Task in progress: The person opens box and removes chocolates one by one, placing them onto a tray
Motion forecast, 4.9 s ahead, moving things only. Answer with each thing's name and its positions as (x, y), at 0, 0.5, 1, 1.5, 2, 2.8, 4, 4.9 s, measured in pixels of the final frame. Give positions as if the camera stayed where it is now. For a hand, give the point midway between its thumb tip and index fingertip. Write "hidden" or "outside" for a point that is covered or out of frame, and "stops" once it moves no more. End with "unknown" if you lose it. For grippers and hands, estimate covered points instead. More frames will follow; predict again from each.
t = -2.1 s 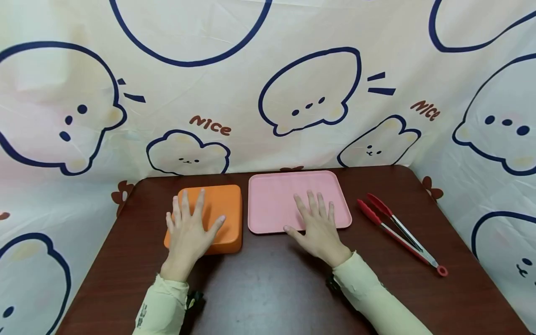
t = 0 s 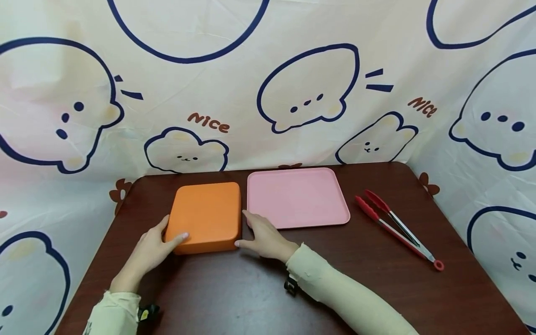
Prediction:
orange box lid: (204, 212) (204, 213) (204, 213) (204, 213) (204, 213) (204, 211) (206, 206) (207, 197)
left hand: (172, 224) (174, 230) (175, 232) (176, 232) (176, 230) (175, 228) (177, 221) (174, 212)
right hand: (234, 225) (229, 227) (230, 229) (228, 229) (228, 229) (228, 225) (230, 218) (231, 210)

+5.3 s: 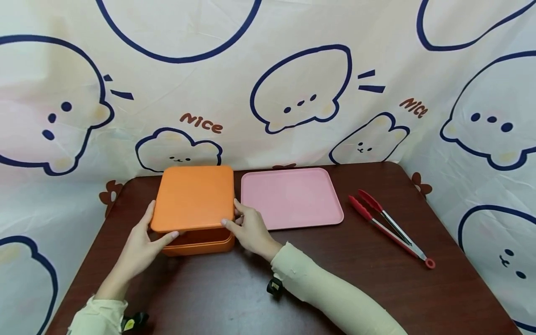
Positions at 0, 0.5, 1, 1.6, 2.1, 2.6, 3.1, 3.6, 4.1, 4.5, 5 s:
orange box lid: (195, 196) (192, 201) (186, 204) (173, 205) (153, 209) (130, 214) (114, 217) (118, 224) (130, 227) stops
left hand: (160, 213) (149, 212) (141, 217) (126, 217) (107, 222) (80, 229) (63, 232) (68, 231) (85, 233) (87, 237) (91, 238)
right hand: (222, 209) (219, 211) (215, 215) (228, 215) (245, 217) (253, 218) (262, 220) (264, 221) (266, 221) (267, 221) (271, 220)

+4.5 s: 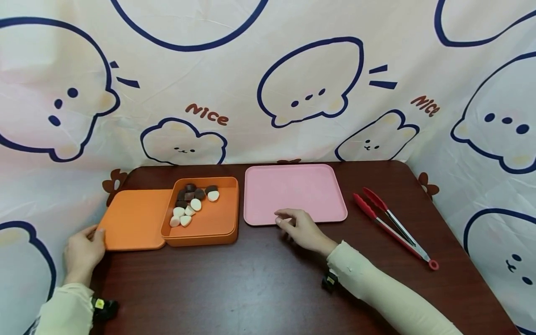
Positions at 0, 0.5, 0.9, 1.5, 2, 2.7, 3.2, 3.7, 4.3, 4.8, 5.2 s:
left hand: (91, 225) (96, 226) (96, 221) (117, 204) (138, 201) (159, 199) (164, 199) (165, 209) stops
right hand: (270, 217) (274, 215) (281, 214) (301, 210) (326, 210) (368, 211) (380, 215) (383, 223) stops

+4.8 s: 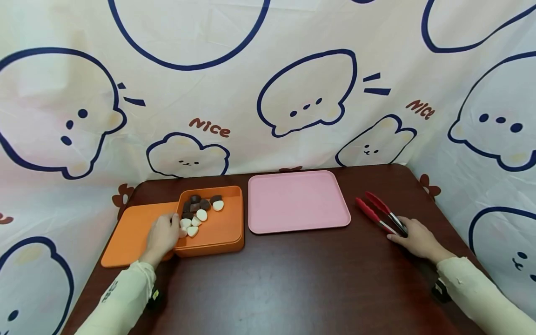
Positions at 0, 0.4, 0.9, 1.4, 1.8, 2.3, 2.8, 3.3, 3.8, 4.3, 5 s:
red and steel tongs: (397, 229) (396, 227) (403, 221) (392, 215) (378, 212) (359, 212) (344, 212) (332, 212) (317, 210) (300, 210) (275, 214)
right hand: (386, 227) (388, 228) (391, 218) (380, 215) (365, 211) (348, 211) (334, 211) (321, 212) (306, 211) (290, 214) (266, 217)

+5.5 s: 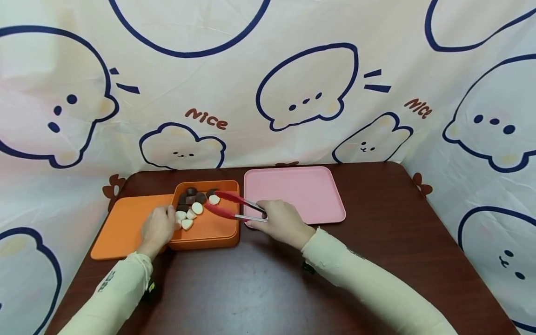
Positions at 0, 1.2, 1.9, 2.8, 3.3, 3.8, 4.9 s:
red and steel tongs: (255, 213) (242, 209) (241, 208) (241, 212) (239, 211) (239, 212) (244, 209)
right hand: (247, 220) (236, 216) (234, 212) (235, 220) (233, 219) (233, 219) (238, 215)

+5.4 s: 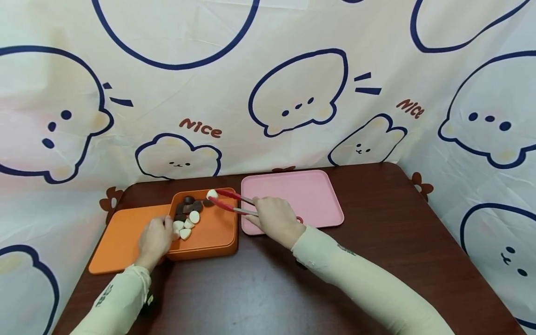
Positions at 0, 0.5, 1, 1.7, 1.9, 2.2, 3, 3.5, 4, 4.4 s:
red and steel tongs: (251, 207) (268, 201) (278, 194) (283, 193) (283, 193) (283, 194) (283, 195) (287, 195) (285, 193) (277, 196)
white chocolate piece: (212, 195) (226, 185) (241, 177) (251, 178) (253, 179) (255, 181) (256, 182) (256, 182) (256, 182) hidden
right hand: (246, 213) (260, 206) (272, 199) (275, 199) (276, 199) (277, 201) (277, 203) (280, 202) (278, 200) (269, 203)

